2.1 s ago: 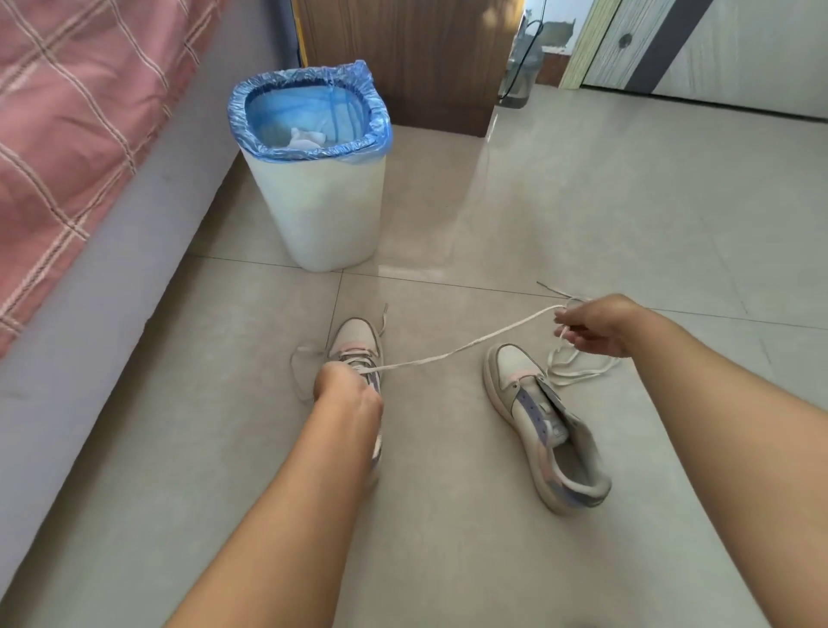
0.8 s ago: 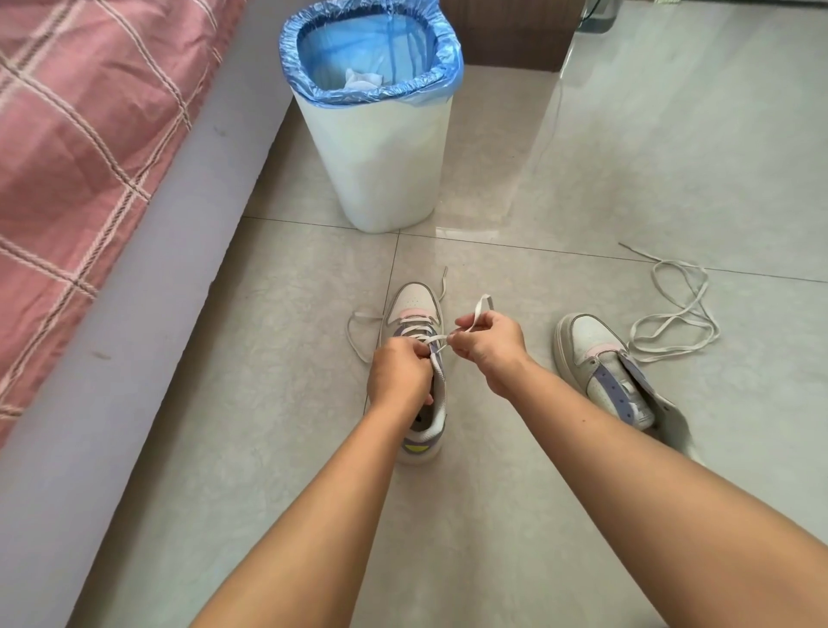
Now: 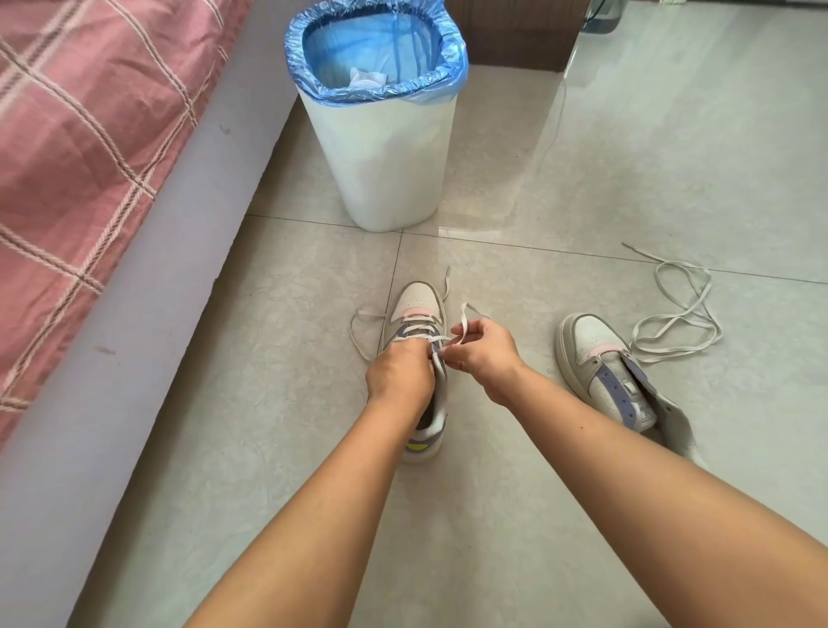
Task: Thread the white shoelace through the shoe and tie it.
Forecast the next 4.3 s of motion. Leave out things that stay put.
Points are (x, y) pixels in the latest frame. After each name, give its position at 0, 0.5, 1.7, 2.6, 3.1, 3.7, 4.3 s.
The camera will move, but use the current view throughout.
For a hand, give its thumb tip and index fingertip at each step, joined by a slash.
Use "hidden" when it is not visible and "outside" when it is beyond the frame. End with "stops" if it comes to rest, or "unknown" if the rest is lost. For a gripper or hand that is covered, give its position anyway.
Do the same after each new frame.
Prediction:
white and purple sneaker: (422, 369) (417, 371) (411, 373) (411, 373) (411, 373) (408, 379) (416, 373)
white shoelace: (431, 338) (432, 343) (407, 351) (420, 349) (417, 354) (409, 366) (415, 356)
left hand: (424, 350)/(428, 353) (419, 368)/(420, 374) (324, 346)/(317, 369) (365, 362)/(375, 360) (374, 382)/(361, 400) (283, 458)/(274, 479) (402, 340)/(399, 335)
right hand: (441, 355)/(451, 334) (423, 385)/(453, 363) (453, 337)/(456, 339) (472, 316)/(469, 334) (460, 357)/(462, 349) (424, 377)/(436, 352) (440, 365)/(444, 355)

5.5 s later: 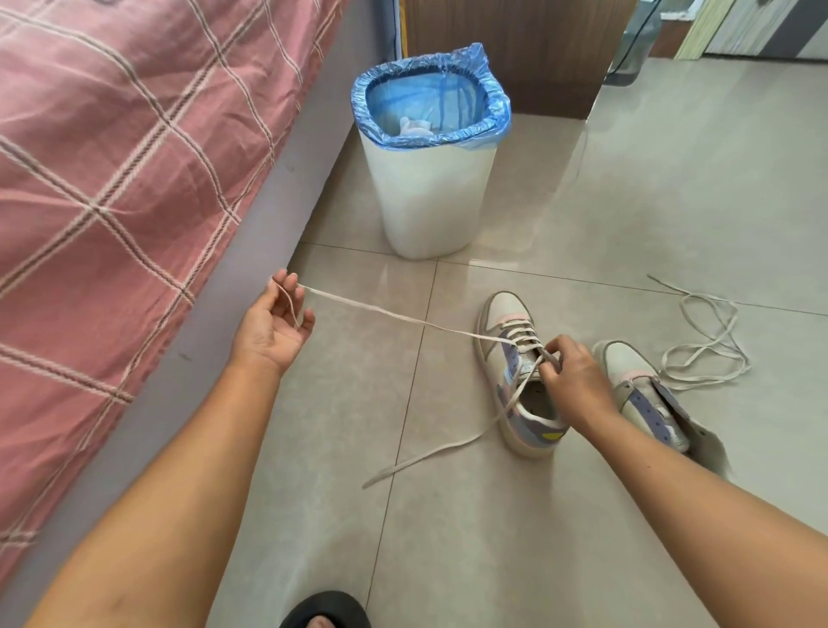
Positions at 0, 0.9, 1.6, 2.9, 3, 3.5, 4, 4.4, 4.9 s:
white and purple sneaker: (520, 373) (516, 371) (518, 371) (510, 375) (505, 375) stops
white shoelace: (510, 343) (507, 346) (511, 347) (510, 370) (505, 370) (501, 368) (503, 371) stops
left hand: (287, 278)/(300, 273) (495, 347)/(494, 336) (496, 345)/(502, 341) (496, 385)/(484, 377) (490, 386)/(478, 377) (490, 343)/(485, 347) (485, 364)/(477, 359) (487, 375)/(472, 369) (478, 377)/(469, 394)
right hand: (546, 361)/(546, 353) (517, 368)/(514, 356) (517, 366)/(516, 355) outside/(666, 603) outside/(642, 592) (509, 392)/(517, 381) (511, 390)/(516, 387) (517, 427)/(528, 439) (530, 403)/(533, 413)

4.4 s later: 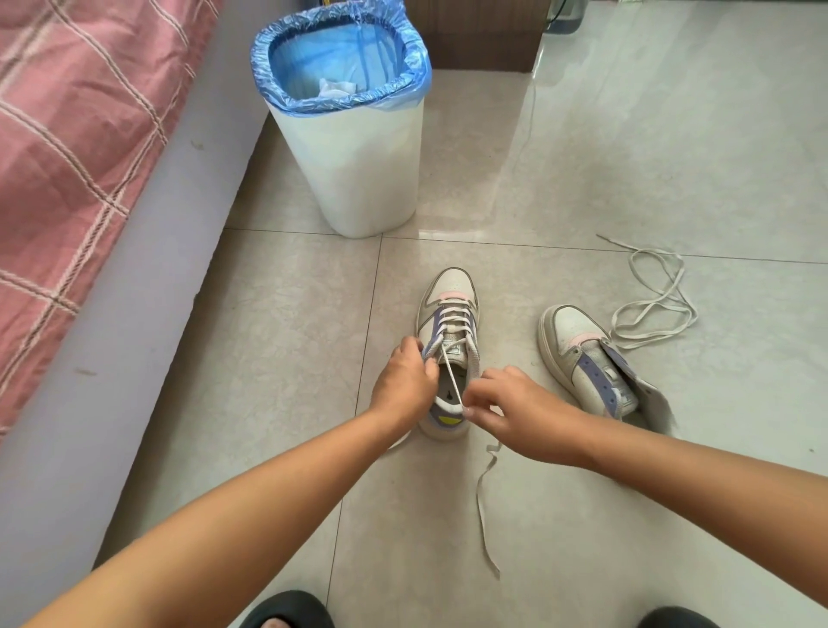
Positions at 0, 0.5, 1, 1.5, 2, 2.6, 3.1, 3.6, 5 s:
white shoelace: (449, 348) (448, 351) (453, 335) (448, 332) (448, 332) (447, 329) (448, 328) (452, 335) (453, 338)
left hand: (432, 355)/(419, 350) (421, 358)/(414, 376) (345, 294)/(350, 308) (226, 283)/(235, 276) (414, 337)/(413, 337) (429, 332)/(426, 327) (433, 341)/(435, 344) (429, 362)/(431, 349) (433, 364)/(429, 352)
right hand: (460, 407)/(471, 418) (470, 382)/(472, 392) (549, 327)/(553, 349) (548, 327)/(556, 349) (450, 349)/(450, 347) (440, 349)/(441, 345) (439, 348)/(441, 349) (479, 393)/(455, 384) (451, 361)/(454, 366)

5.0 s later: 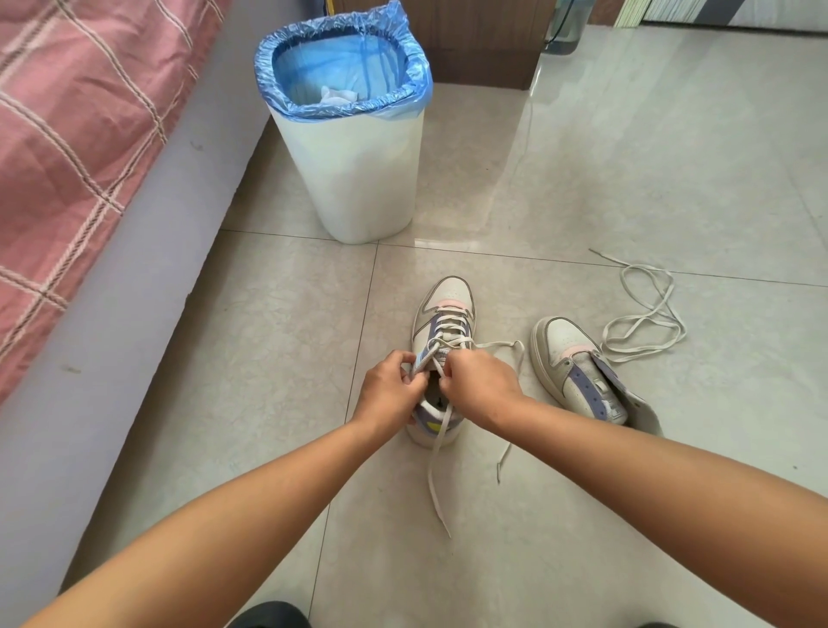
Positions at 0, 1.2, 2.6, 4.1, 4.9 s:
white and purple sneaker: (441, 360) (425, 367) (408, 376) (370, 376) (365, 374)
white shoelace: (446, 346) (432, 351) (414, 359) (378, 354) (371, 351)
left hand: (425, 371)/(422, 359) (406, 385)/(403, 374) (391, 378)/(386, 377) (364, 349)/(367, 343) (362, 356)/(372, 367)
right hand: (444, 369)/(446, 374) (447, 338)/(449, 353) (493, 330)/(509, 344) (480, 291)/(492, 296) (366, 369)/(376, 365)

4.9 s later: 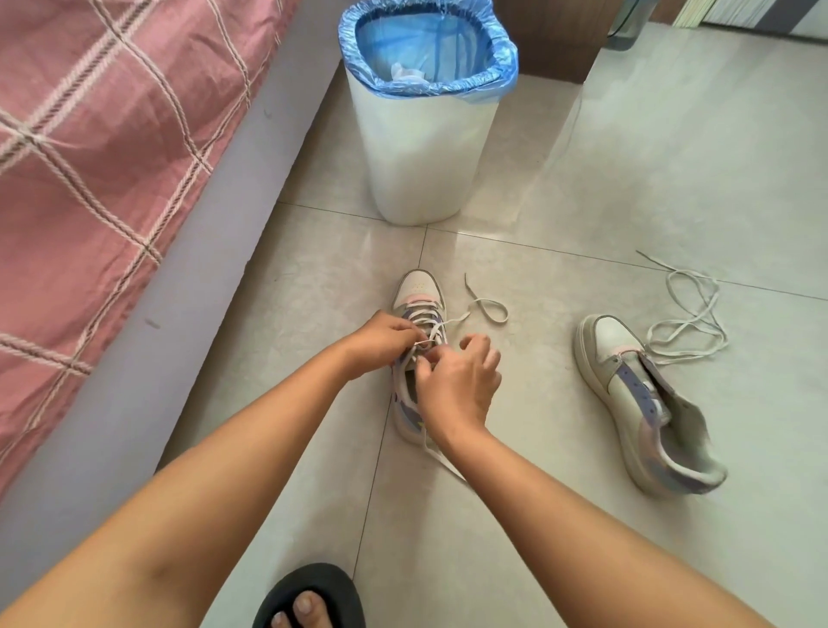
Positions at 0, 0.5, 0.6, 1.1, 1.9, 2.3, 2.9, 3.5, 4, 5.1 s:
white shoelace: (428, 333) (432, 333) (431, 332) (434, 330) (440, 340) (442, 340) (444, 348) (435, 344) (436, 336) (420, 333)
left hand: (418, 337)/(426, 348) (409, 348)/(428, 335) (412, 352)/(427, 331) (417, 349)/(429, 327) (408, 363)/(409, 338) (404, 363)/(408, 332) (424, 346)/(423, 349) (426, 348)/(415, 325) (413, 350)/(392, 335) (402, 345)/(390, 343)
right hand: (426, 349)/(433, 346) (427, 344)/(423, 345) (424, 341)/(420, 344) (424, 341)/(419, 344) (568, 313)/(590, 319) (736, 277)/(733, 305) (639, 359)/(648, 383) (440, 351)/(453, 346) (542, 316)/(525, 323) (551, 342)/(560, 347)

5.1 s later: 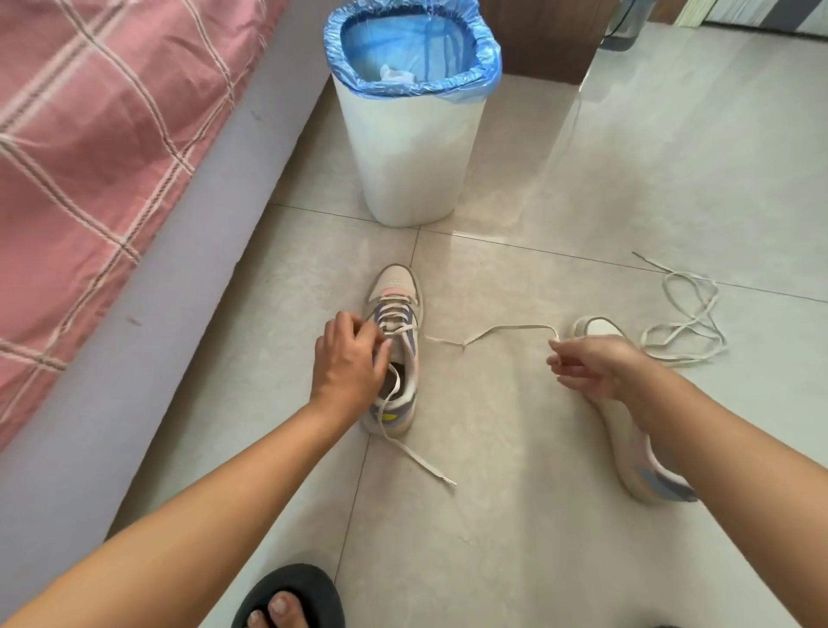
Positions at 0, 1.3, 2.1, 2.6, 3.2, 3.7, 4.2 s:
white and purple sneaker: (393, 350) (393, 349) (393, 351) (393, 351) (394, 351) (408, 355) (438, 386)
white shoelace: (408, 334) (402, 334) (389, 351) (394, 351) (395, 353) (409, 367) (436, 393)
left hand: (387, 345)/(375, 343) (395, 348)/(390, 343) (343, 377)/(331, 396) (328, 392)/(332, 398) (348, 421)/(334, 444) (309, 477)/(292, 470) (433, 345)/(428, 346)
right hand: (539, 344)/(548, 349) (412, 359)/(419, 346) (414, 353)/(424, 342) (447, 309)/(440, 314) (406, 367)/(433, 347) (431, 368)/(426, 348) (458, 375)/(461, 366)

